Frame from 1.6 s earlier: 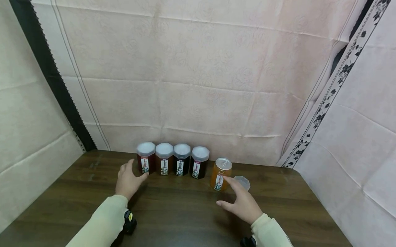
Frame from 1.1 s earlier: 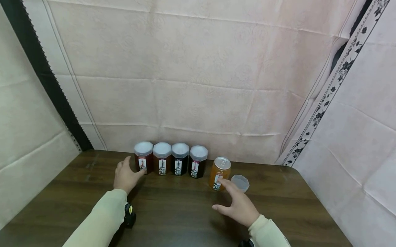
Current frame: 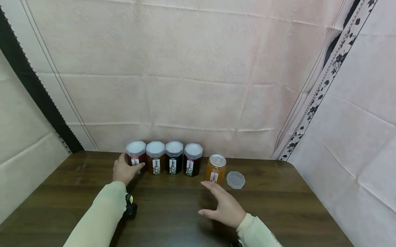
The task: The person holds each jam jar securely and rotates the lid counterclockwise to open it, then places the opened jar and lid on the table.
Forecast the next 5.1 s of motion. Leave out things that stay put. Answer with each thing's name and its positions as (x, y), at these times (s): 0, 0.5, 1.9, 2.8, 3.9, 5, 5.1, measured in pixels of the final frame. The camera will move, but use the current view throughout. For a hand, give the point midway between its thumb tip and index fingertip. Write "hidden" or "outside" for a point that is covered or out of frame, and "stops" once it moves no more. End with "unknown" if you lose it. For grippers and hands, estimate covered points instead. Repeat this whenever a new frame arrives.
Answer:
dark red jam jar: (137, 160) (137, 160) (135, 159) (129, 158) (138, 166) (156, 173) (157, 173)
translucent plastic lid: (136, 147) (136, 147) (135, 148) (130, 148) (142, 157) (162, 165) (164, 165)
left hand: (133, 158) (134, 157) (135, 157) (127, 157) (138, 164) (157, 172) (158, 172)
right hand: (199, 196) (196, 197) (198, 197) (198, 198) (190, 193) (175, 176) (174, 175)

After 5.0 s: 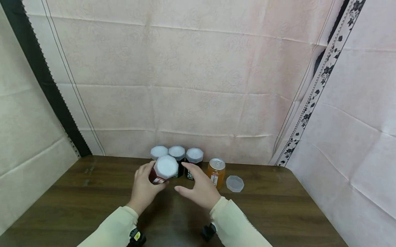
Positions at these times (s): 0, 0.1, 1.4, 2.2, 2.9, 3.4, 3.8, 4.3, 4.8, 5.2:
dark red jam jar: (160, 174) (161, 174) (167, 179) (168, 183) (169, 185) (170, 186) (170, 187) (171, 186) (177, 184) (180, 183)
translucent plastic lid: (166, 166) (167, 166) (175, 172) (177, 176) (178, 180) (180, 181) (182, 183) (191, 171) (198, 170) (204, 171)
left hand: (161, 172) (161, 173) (170, 179) (171, 182) (171, 184) (171, 185) (171, 187) (169, 186) (176, 185) (179, 185)
right hand: (177, 175) (176, 174) (170, 171) (171, 175) (171, 180) (173, 182) (175, 180) (184, 170) (191, 169) (198, 170)

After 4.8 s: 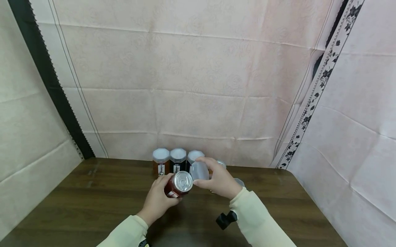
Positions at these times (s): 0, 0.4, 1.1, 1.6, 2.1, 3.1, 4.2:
dark red jam jar: (178, 185) (182, 185) (185, 186) (189, 186) (193, 187) (202, 188) (211, 186)
translucent plastic lid: (199, 172) (205, 172) (212, 176) (217, 177) (223, 180) (230, 185) (234, 186)
left hand: (177, 187) (181, 186) (184, 187) (188, 187) (192, 188) (201, 190) (210, 188)
right hand: (193, 170) (199, 171) (207, 175) (213, 176) (219, 178) (227, 183) (232, 187)

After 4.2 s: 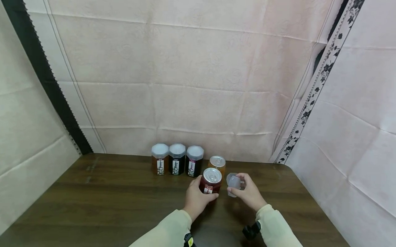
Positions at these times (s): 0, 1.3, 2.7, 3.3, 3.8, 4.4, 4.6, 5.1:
dark red jam jar: (210, 182) (217, 180) (221, 183) stops
translucent plastic lid: (233, 181) (235, 181) (237, 186) (236, 188) (237, 190) (237, 193) (237, 193) (239, 196)
left hand: (209, 184) (215, 183) stops
right hand: (231, 182) (234, 182) (233, 185) (233, 187) (233, 188) (232, 190) (232, 190) (236, 192)

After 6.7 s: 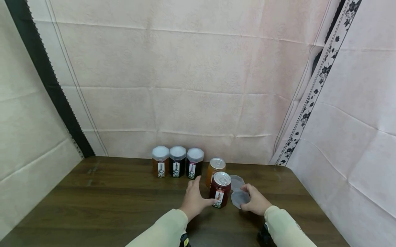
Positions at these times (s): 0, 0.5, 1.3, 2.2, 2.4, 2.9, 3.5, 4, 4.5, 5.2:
left hand: (207, 187) (192, 183) (174, 177) (160, 172) (158, 171) (156, 168) (155, 167) (155, 163) (157, 162) (159, 161)
right hand: (239, 198) (239, 194) (241, 183) (230, 181) (227, 182) (220, 181) (212, 178) (205, 178) (198, 180) (189, 186)

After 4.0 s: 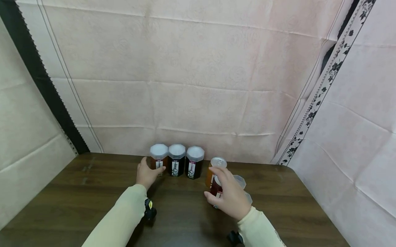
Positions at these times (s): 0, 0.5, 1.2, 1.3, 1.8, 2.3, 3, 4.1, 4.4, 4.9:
amber jam jar with lid: (159, 159) (159, 159) (159, 159) (159, 159) (159, 159) (158, 160) (152, 157) (154, 162) (156, 167) (159, 173)
left hand: (153, 162) (155, 160) (157, 159) (157, 160) (158, 159) (159, 160) (152, 156) (153, 164) (153, 169) (154, 175)
right hand: (206, 180) (198, 183) (189, 188) (188, 189) (188, 190) (189, 189) (189, 189) (183, 182) stops

